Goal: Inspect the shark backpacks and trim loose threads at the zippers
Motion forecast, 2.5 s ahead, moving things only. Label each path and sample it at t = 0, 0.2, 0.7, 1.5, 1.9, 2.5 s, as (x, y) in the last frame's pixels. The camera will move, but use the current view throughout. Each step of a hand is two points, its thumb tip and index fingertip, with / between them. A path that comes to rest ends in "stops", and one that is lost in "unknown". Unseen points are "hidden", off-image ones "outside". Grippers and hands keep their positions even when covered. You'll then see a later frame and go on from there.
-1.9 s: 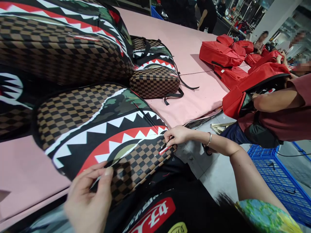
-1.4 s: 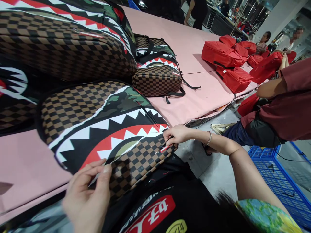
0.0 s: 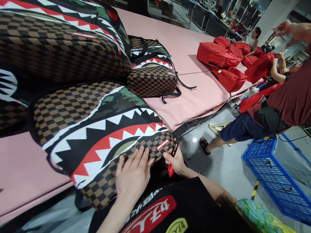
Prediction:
checkered shark backpack: (104, 139) (104, 143) (105, 140) (87, 146) (83, 145) (84, 145)
red-handled thread snips: (172, 161) (179, 157) (174, 141) (160, 131) (144, 117) (135, 112)
left hand: (151, 161)/(149, 149) (140, 165)/(141, 153) unknown
right hand: (163, 158)/(170, 144) (175, 147)/(174, 142) (167, 132)/(167, 135) (159, 131)/(159, 130) (141, 119)/(143, 119) (130, 113)/(133, 111)

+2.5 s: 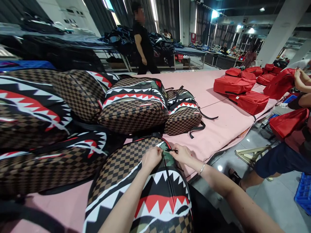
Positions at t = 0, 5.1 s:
checkered shark backpack: (141, 188) (187, 191)
red-handled thread snips: (174, 151) (182, 169)
right hand: (171, 153)/(173, 150) (170, 173)/(174, 165)

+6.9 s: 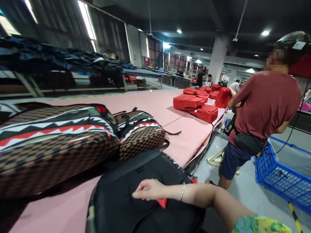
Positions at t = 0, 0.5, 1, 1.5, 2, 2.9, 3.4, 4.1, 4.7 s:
checkered shark backpack: (143, 197) (155, 205) (169, 202) (168, 198) (173, 193) (142, 222) (140, 226) (139, 225) (140, 222)
red-handled thread snips: (156, 199) (174, 154) (174, 167) (171, 187) (179, 178) (155, 205) (162, 215) (157, 221) outside
right hand: (131, 191)/(136, 195) (175, 150)/(171, 155) (166, 172)/(167, 172) (161, 182)/(162, 184) (171, 170)/(171, 173) (157, 208)/(157, 205) (155, 230)/(156, 220) (154, 232)/(160, 221) outside/(158, 226)

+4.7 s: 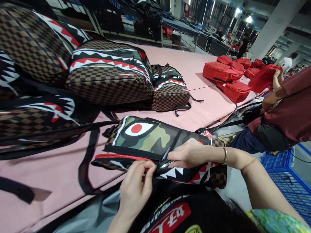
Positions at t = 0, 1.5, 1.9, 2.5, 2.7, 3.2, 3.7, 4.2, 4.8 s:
checkered shark backpack: (161, 150) hidden hidden (126, 149) (122, 166) (118, 163) stops
red-handled thread snips: (170, 162) hidden hidden (191, 172) (198, 165) (166, 165) (155, 178) (151, 182) (150, 181)

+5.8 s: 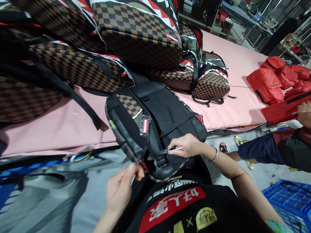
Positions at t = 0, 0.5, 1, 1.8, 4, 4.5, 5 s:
checkered shark backpack: (155, 128) (157, 127) (157, 128) (157, 129) (176, 126) (184, 119) (191, 112)
red-handled thread snips: (174, 149) (183, 140) (166, 152) (162, 155) (207, 146) (208, 145) (209, 143)
left hand: (139, 164)/(143, 173) (163, 147)/(151, 144) (141, 152)/(139, 147) (147, 152)/(143, 148) (142, 103)/(135, 98) unknown
right hand: (169, 153)/(170, 150) (177, 142)/(176, 140) (167, 154)/(165, 153) (163, 158)/(161, 156) (209, 145)/(205, 140) unknown

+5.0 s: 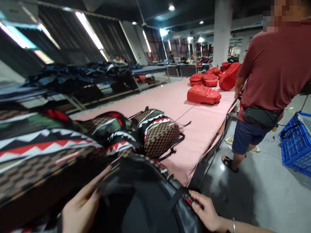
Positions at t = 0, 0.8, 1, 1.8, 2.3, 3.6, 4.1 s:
checkered shark backpack: (143, 201) outside outside outside outside outside outside
red-handled thread snips: (192, 199) (196, 208) (190, 224) outside outside outside outside
left hand: (110, 183)/(111, 176) outside/(174, 232) outside outside outside outside outside
right hand: (194, 204)/(188, 194) (191, 217)/(193, 220) outside outside/(181, 232) outside outside outside

